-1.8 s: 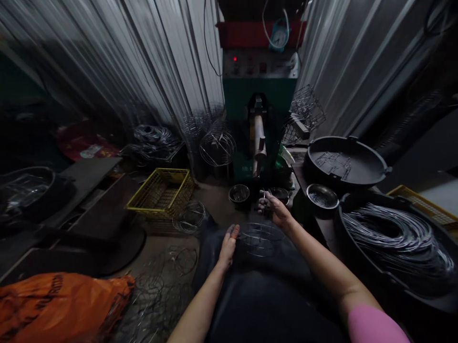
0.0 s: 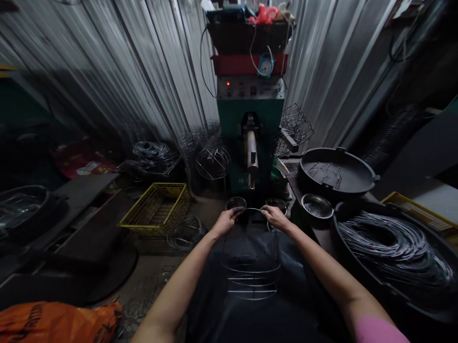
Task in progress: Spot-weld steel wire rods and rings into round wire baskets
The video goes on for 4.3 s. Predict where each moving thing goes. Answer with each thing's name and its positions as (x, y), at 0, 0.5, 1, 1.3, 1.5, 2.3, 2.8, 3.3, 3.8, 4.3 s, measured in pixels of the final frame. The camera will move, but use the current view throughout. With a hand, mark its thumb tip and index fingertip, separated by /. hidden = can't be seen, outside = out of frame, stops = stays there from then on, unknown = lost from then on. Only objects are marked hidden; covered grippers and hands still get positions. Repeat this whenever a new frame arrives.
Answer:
round wire basket: (252, 257) (253, 251) (255, 229) (256, 227) (256, 226) (255, 225) (253, 224) (253, 226) stops
right hand: (261, 211)/(258, 212) (259, 209)/(253, 205) (259, 192)/(255, 192) (258, 190)/(255, 191) (259, 190)/(255, 191) (258, 188)/(259, 193) (260, 188)/(262, 193) (259, 188)/(262, 194) (261, 189)/(264, 195) (264, 193)/(264, 199)

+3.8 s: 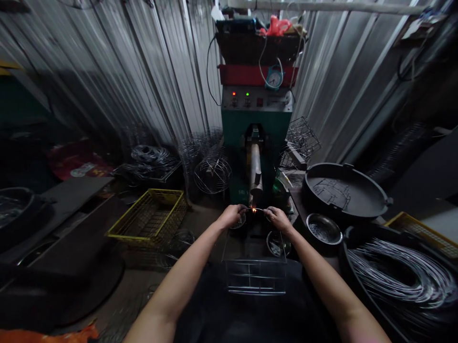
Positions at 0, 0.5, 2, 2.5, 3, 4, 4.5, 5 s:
round wire basket: (255, 254) (253, 257) (240, 282) (239, 275) (246, 266) (243, 232) stops
short steel rod: hidden hidden hidden hidden (260, 241) (257, 213) (256, 209) (257, 205)
left hand: (246, 210)/(249, 209) (247, 211)/(249, 210) (228, 307)/(226, 294) (236, 285)/(230, 277) (243, 278)/(235, 269) (242, 238)/(236, 235) (242, 228)/(237, 228) (244, 229)/(237, 227)
right hand: (264, 210)/(267, 216) (268, 215)/(267, 221) (321, 233)/(319, 232) (309, 226)/(308, 226) (262, 239)/(263, 247) (259, 213)/(259, 219) (258, 207)/(259, 213) (262, 207)/(258, 206)

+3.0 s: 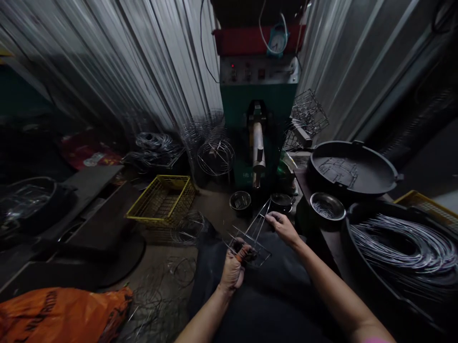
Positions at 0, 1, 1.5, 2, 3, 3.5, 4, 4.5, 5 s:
round wire basket: (250, 238) (247, 210) (247, 206) (247, 207) (242, 201) (251, 213) (260, 235) (253, 224) (251, 224)
short steel rod: (263, 216) (260, 192) (260, 188) (261, 185) (258, 182) hidden hidden hidden hidden
left hand: (248, 247)/(241, 241) (246, 214)/(241, 212) (246, 206)/(242, 205) (248, 206)/(241, 205) (241, 201)/(237, 200) (243, 209)/(241, 209) (261, 284)/(265, 259) (250, 230)/(243, 221) (249, 228)/(243, 222)
right hand: (266, 215)/(267, 222) (262, 192)/(263, 197) (261, 186)/(263, 192) (266, 186)/(262, 185) (262, 184)/(259, 184) (271, 237)/(267, 232) (255, 219)/(255, 224) (320, 207)/(317, 204) (326, 208)/(323, 205)

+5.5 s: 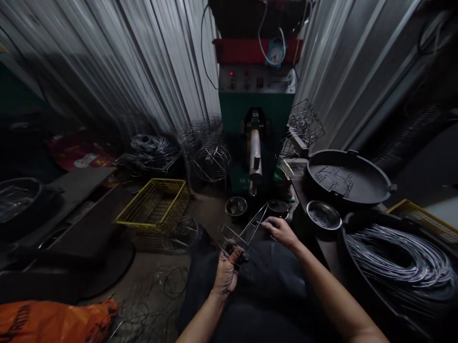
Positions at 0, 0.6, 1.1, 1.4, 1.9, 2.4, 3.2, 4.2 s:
round wire basket: (241, 237) (236, 242) (238, 233) (239, 233) (240, 228) (238, 216) (240, 216) (234, 210)
short steel rod: (260, 223) (253, 221) (256, 214) (257, 215) (257, 210) (256, 197) (257, 195) hidden
left hand: (241, 249)/(233, 242) (234, 252)/(228, 246) (236, 241)/(230, 235) (238, 240)/(231, 235) (238, 233)/(232, 229) (237, 217)/(232, 214) (241, 214)/(235, 212) (236, 211)/(232, 210)
right hand: (262, 223)/(264, 229) (257, 222)/(257, 228) (259, 215)/(257, 220) (260, 214)/(259, 222) (259, 209)/(259, 217) (258, 198)/(258, 203) (259, 195)/(258, 200) (268, 197)/(267, 195)

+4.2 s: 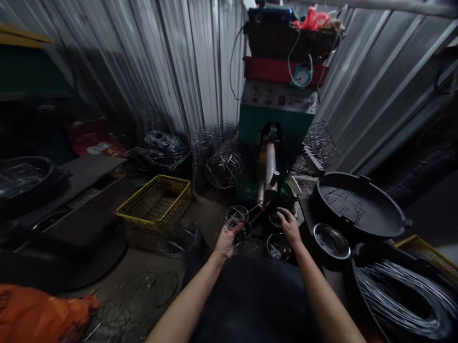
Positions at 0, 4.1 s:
round wire basket: (241, 224) (214, 181)
left hand: (244, 226)/(239, 223) (236, 197)/(234, 190)

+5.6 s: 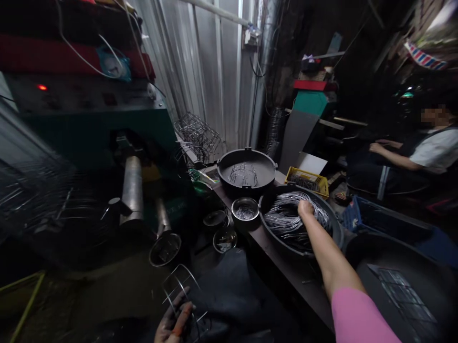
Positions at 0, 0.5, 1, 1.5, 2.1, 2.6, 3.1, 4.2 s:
curved wire grid frame: (183, 297) (184, 300) (159, 308) (133, 319) (136, 318) (140, 317) (142, 321) (138, 273)
steel wire ring: hidden hidden (274, 207) (176, 282) (179, 292) (172, 306) (170, 304) (166, 251)
left hand: (190, 310)/(186, 291) (190, 310)/(187, 292) (155, 301)/(154, 283) (101, 314)/(136, 281) (129, 316)/(134, 286) (158, 312)/(146, 288) (156, 325)/(143, 304) (153, 270)/(143, 253)

